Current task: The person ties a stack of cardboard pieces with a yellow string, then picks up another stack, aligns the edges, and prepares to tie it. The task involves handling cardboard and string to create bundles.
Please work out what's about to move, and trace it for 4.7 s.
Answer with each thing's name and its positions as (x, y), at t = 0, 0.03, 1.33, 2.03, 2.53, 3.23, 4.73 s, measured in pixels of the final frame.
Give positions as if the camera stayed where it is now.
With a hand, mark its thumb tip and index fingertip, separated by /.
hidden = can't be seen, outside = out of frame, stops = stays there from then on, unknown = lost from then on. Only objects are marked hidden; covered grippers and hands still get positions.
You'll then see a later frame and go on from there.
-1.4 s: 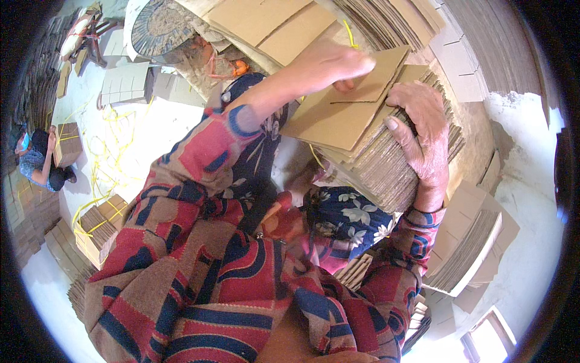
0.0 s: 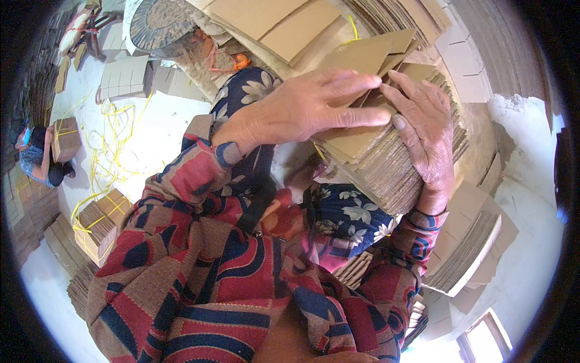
thick stack of cardboard pieces: (391, 154) (391, 154) (388, 149) (390, 153) (385, 154) (395, 149) (372, 140)
slotted cardboard sheet: (355, 77) (355, 73) (309, 50) (343, 90) (356, 86) (354, 84) (358, 93)
left hand: (341, 132)/(372, 99) (341, 133)/(376, 110) outside (418, 74)/(393, 68) (279, 98)/(311, 62) (376, 26)/(383, 39) (313, 78)/(326, 85)
right hand: (394, 117)/(390, 87) (394, 117)/(390, 88) (394, 118)/(395, 99) (391, 118)/(389, 82) (396, 116)/(397, 85) (390, 116)/(391, 89) (393, 106)/(394, 89)

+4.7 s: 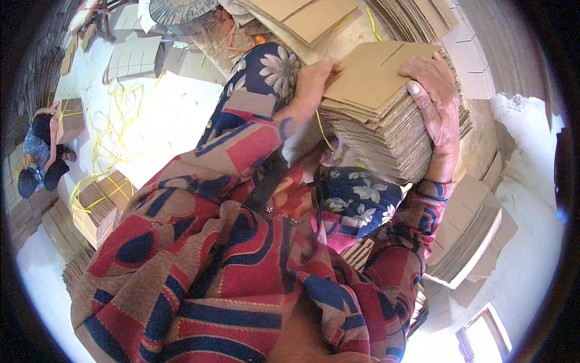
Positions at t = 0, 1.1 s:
thick stack of cardboard pieces: (385, 118) (410, 117)
left hand: (331, 60)/(342, 69) (363, 63)/(366, 55)
right hand: (407, 83)/(408, 71) (475, 176)/(470, 168)

